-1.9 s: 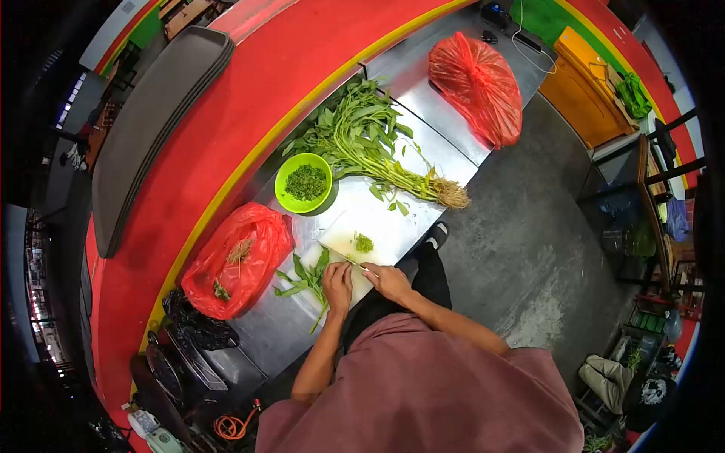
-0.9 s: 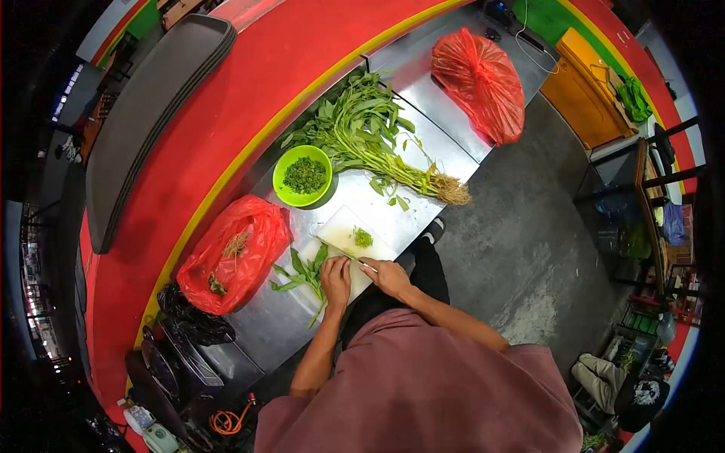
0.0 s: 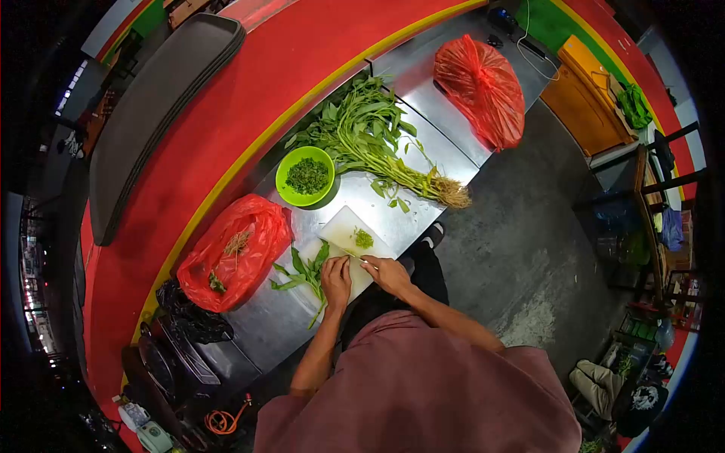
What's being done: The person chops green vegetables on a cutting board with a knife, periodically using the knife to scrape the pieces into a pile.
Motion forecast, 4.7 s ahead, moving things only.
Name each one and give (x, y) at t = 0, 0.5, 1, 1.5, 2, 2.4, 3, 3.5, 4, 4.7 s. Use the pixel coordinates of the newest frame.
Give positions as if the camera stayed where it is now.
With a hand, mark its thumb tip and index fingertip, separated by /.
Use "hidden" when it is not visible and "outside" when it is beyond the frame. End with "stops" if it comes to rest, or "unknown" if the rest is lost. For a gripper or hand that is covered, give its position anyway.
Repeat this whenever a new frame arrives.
kitchen knife: (348, 254) (355, 254) (355, 254) (343, 248) (349, 252) (350, 252) (344, 250) (355, 247) (351, 242) (366, 248)
left hand: (346, 260)/(346, 255) (352, 256)/(351, 252) (352, 257)/(352, 252) (352, 258)/(351, 253) (352, 258)/(351, 253) (351, 258)/(351, 254) (350, 259)/(350, 255) (350, 260)/(350, 253) (357, 263)/(359, 244) (348, 253)/(346, 229)
right hand: (363, 263)/(363, 256) (371, 265)/(371, 259) (371, 266)/(370, 259) (360, 259)/(362, 254) (366, 262)/(364, 255) (366, 263)/(364, 256) (359, 261)/(359, 254) (369, 259)/(368, 251) (370, 259)/(371, 244) (387, 263)/(388, 249)

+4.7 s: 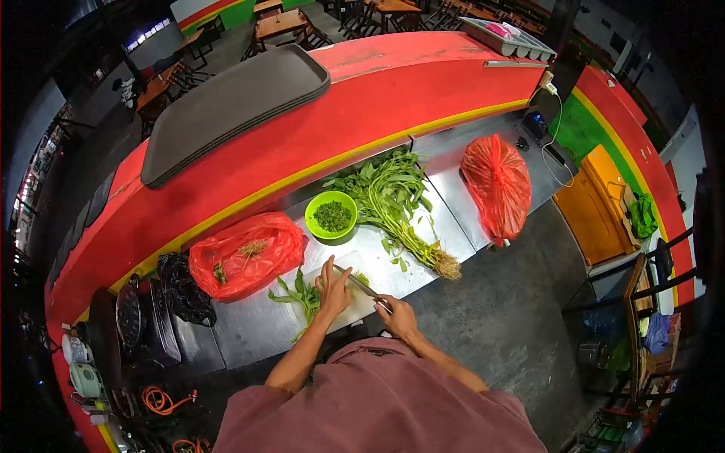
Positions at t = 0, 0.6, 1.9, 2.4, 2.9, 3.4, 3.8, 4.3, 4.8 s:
kitchen knife: (362, 287) (383, 304) (383, 308) (382, 305) (382, 305) (377, 313) (370, 317) (363, 320) (365, 314)
small bundle of green stems: hidden (343, 283) (351, 287) (352, 282) (350, 284) (345, 294) (344, 296) (336, 298) (336, 298)
left hand: (346, 288)/(351, 267) (347, 286)/(342, 269) (353, 285)/(352, 280) (354, 280)/(352, 281) (353, 280)/(351, 277) (344, 296)/(342, 291) (344, 294)/(344, 291) (337, 297)/(336, 293) (337, 297)/(338, 293)
right hand: (376, 304)/(380, 294) (397, 322)/(398, 314) (391, 324)/(391, 312) (390, 324)/(391, 312) (391, 325)/(392, 313) (390, 331)/(390, 320) (383, 334)/(383, 324) (383, 337)/(382, 331) (381, 329)/(380, 321)

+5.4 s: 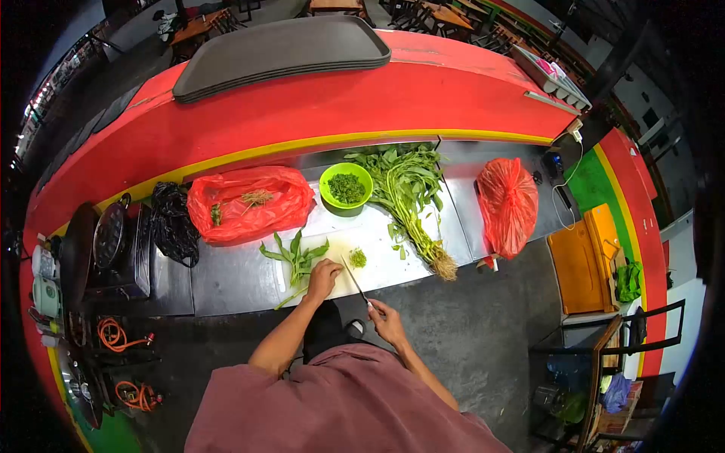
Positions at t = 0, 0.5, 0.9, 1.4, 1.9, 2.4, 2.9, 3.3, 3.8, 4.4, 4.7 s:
kitchen knife: (358, 287) (358, 290) (357, 288) (359, 289) (354, 279) (350, 277) (351, 277) (348, 272) stops
right hand: (369, 304)/(368, 295) (368, 306)/(368, 299) (369, 306)/(369, 299) (370, 304)/(367, 297) (363, 296)/(363, 289) (363, 295)/(362, 285) (360, 295)/(360, 288) (358, 292)/(360, 282) (359, 294)/(360, 285) (357, 295)/(357, 286) (355, 289)/(357, 282)

